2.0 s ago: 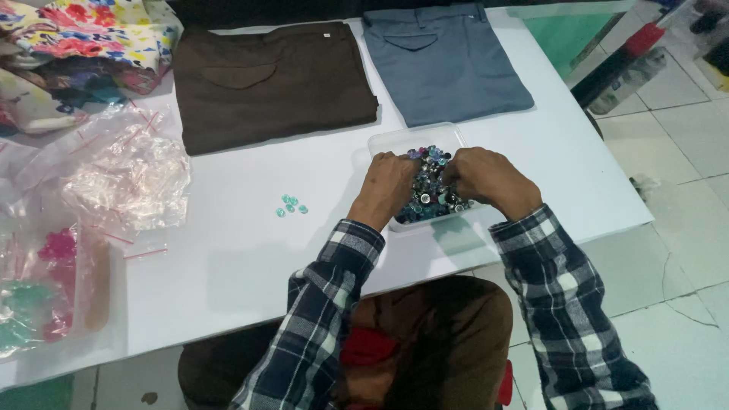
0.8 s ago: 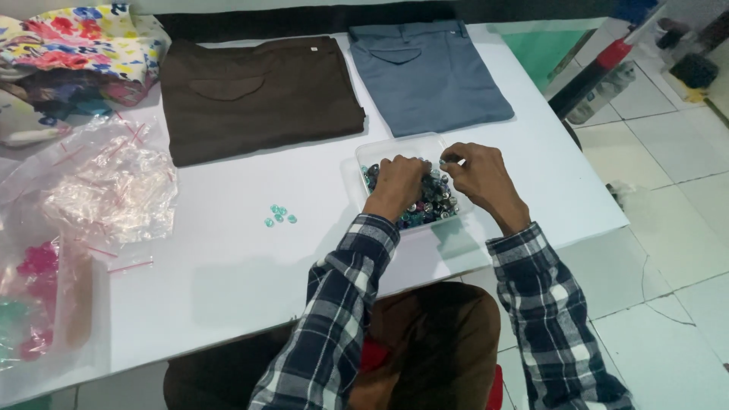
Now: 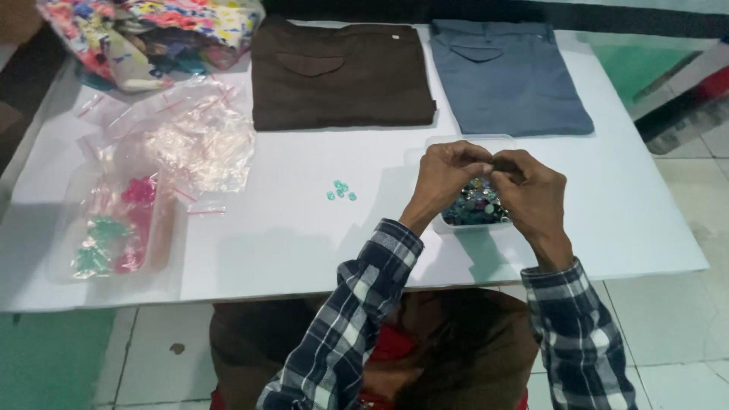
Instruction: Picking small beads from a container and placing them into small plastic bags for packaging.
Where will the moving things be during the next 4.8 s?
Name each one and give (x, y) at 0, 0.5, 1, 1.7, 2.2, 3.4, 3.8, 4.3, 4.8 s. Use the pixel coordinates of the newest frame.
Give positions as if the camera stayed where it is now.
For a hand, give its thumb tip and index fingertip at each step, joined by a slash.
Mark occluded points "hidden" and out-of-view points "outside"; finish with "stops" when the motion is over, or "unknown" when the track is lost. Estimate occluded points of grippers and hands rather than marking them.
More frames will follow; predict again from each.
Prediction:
left hand: (492, 169)/(493, 154) (338, 211)/(339, 201) (329, 210)/(323, 192) (332, 209)/(331, 197) (345, 209)/(342, 201) (452, 180)/(465, 178) (471, 175)/(481, 159) (464, 175)/(475, 166) (461, 177)/(477, 162)
right hand: (494, 174)/(492, 155) (346, 215)/(346, 208) (348, 211)/(356, 189) (349, 204)/(352, 192) (407, 217)/(404, 209) (478, 175)/(481, 172) (488, 169)/(477, 164) (501, 176)/(486, 177) (484, 173)/(477, 173)

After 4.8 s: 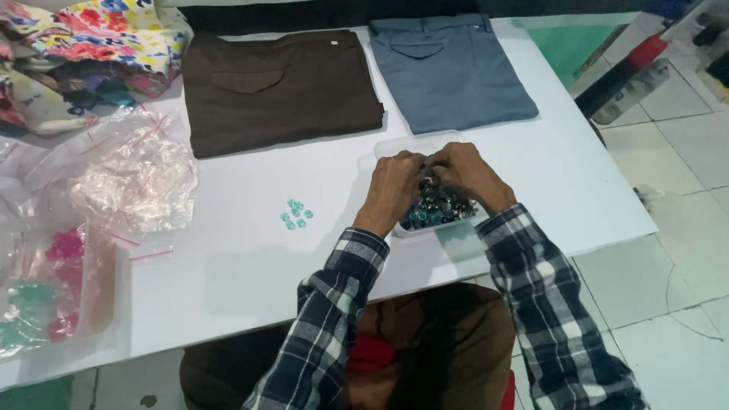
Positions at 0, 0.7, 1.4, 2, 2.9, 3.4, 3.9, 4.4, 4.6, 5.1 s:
left hand: (411, 177)/(424, 160) (431, 168)/(440, 157) (411, 181)/(413, 171) (291, 232)/(289, 225) (292, 230)/(280, 214) (292, 228)/(275, 204) (291, 228)/(279, 204) (290, 232)/(280, 210) stops
right hand: (433, 169)/(427, 170) (448, 177)/(442, 160) (412, 180)/(413, 165) (304, 226)/(303, 218) (302, 227)/(302, 204) (295, 229)/(300, 202) (296, 229)/(301, 204) stops

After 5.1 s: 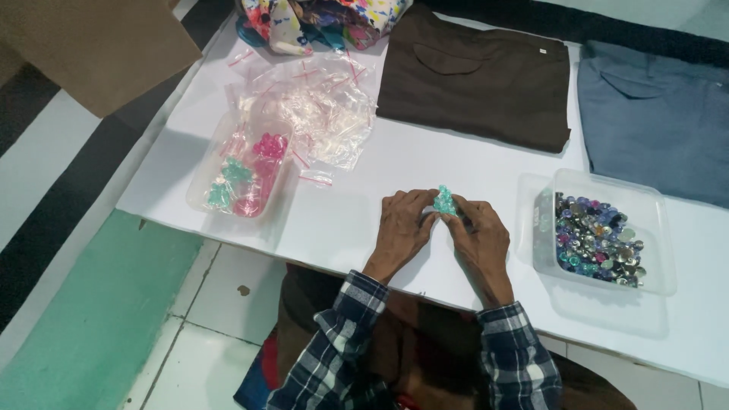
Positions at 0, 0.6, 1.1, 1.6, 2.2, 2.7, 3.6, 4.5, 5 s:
small clear zip bag with red seal: (319, 172) (327, 184) (333, 194) (375, 239) (458, 240) (450, 231) (448, 247) (442, 233) (461, 217)
left hand: (437, 215)/(438, 194) (323, 196)/(320, 172) (314, 197)/(312, 177) (383, 242)/(374, 236) (447, 242)/(450, 239) (432, 221)/(438, 218) (465, 248)/(457, 236) (436, 229)/(437, 225) (454, 238)/(468, 228)
right hand: (445, 214)/(455, 197) (357, 215)/(353, 194) (334, 229)/(332, 198) (356, 276)/(363, 267) (488, 227)/(474, 229) (473, 231)/(471, 224) (459, 247)/(455, 245) (457, 240)/(446, 229) (488, 228)/(468, 222)

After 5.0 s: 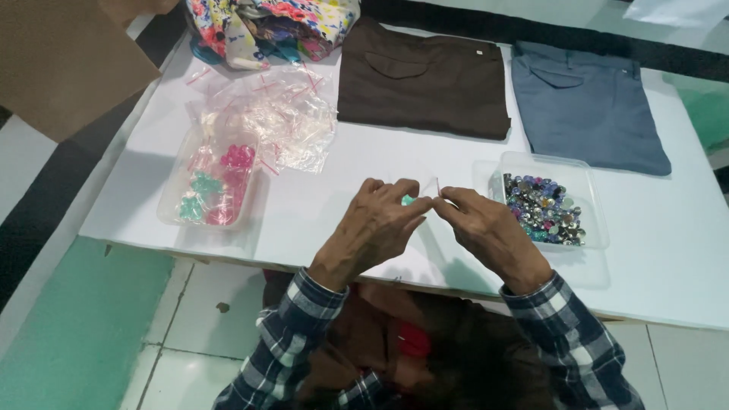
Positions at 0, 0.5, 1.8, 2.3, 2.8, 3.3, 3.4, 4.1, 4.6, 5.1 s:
small clear zip bag with red seal: (426, 199) (422, 204) (393, 187) (393, 186) (402, 185) (405, 188) (403, 188) stops
left hand: (421, 217)/(433, 206) (417, 217)/(423, 210) (385, 194)/(387, 189) (382, 190)/(383, 188) (391, 187)/(391, 184) (401, 184)/(401, 177) (400, 184)/(401, 177) (388, 182)/(389, 176) (387, 180)/(390, 173) (393, 182)/(395, 174)
right hand: (450, 205)/(432, 202) (438, 212)/(428, 205) (433, 197)/(430, 174) (420, 199)/(416, 188) (425, 196)/(424, 187) (417, 180)/(414, 167) (415, 182)/(413, 169) (423, 192)/(413, 183) (422, 193)/(408, 186) (417, 174)/(408, 165)

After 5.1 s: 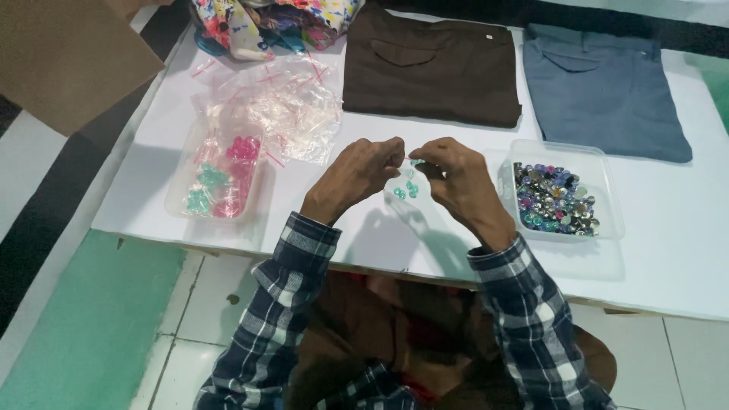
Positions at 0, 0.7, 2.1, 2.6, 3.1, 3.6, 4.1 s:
small clear zip bag with red seal: (402, 175) (400, 174) (396, 173) (389, 172) (395, 173) (386, 170) (392, 174)
bunch of teal beads: (408, 189) (408, 189) (389, 184) (383, 182) (388, 186) (378, 182) (387, 185)
left hand: (396, 173)/(397, 165) (392, 171)/(391, 164) (388, 169)/(392, 166) (383, 168)/(385, 166) (393, 169)/(393, 166) (379, 170)/(383, 163) (389, 172)/(391, 166)
right hand: (420, 164)/(411, 155) (424, 155)/(416, 141) (422, 161)/(422, 146) (417, 192)/(413, 182) (407, 166)/(407, 145) (404, 201)/(397, 195) (408, 167)/(403, 157)

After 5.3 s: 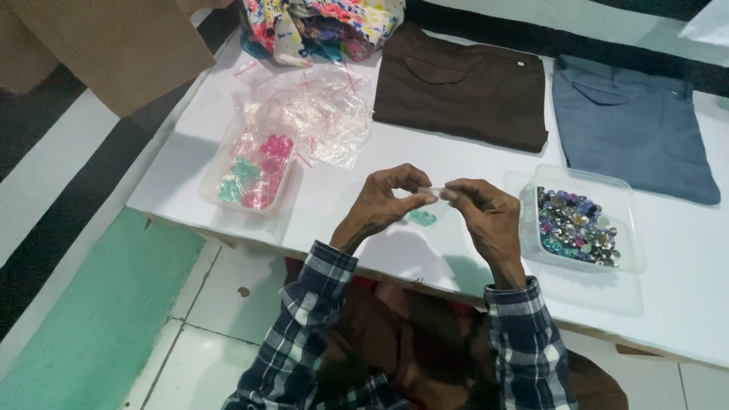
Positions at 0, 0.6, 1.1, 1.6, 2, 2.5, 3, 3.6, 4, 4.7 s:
small clear zip bag with red seal: (426, 206) (424, 215) (419, 213) (397, 188) (268, 164) (248, 164) (252, 159) (270, 169) stops
bunch of teal beads: (421, 218) (419, 228) (416, 224) (377, 196) (252, 165) (244, 164) (247, 159) (264, 167) stops
left hand: (433, 203)/(430, 187) (426, 193)/(428, 195) (430, 199)/(429, 194) (373, 200)/(371, 180) (247, 164)/(248, 138) (230, 141)/(246, 127) (239, 154)/(244, 152) (267, 152)/(273, 137) (452, 204)/(457, 199) (547, 224)/(552, 229)
right hand: (446, 193)/(447, 183) (427, 207)/(425, 194) (426, 200)/(428, 195) (419, 181)/(419, 177) (285, 164)/(294, 157) (272, 171)/(265, 151) (266, 173)/(269, 158) (312, 180)/(314, 157) (536, 209)/(533, 199) (577, 245)/(579, 236)

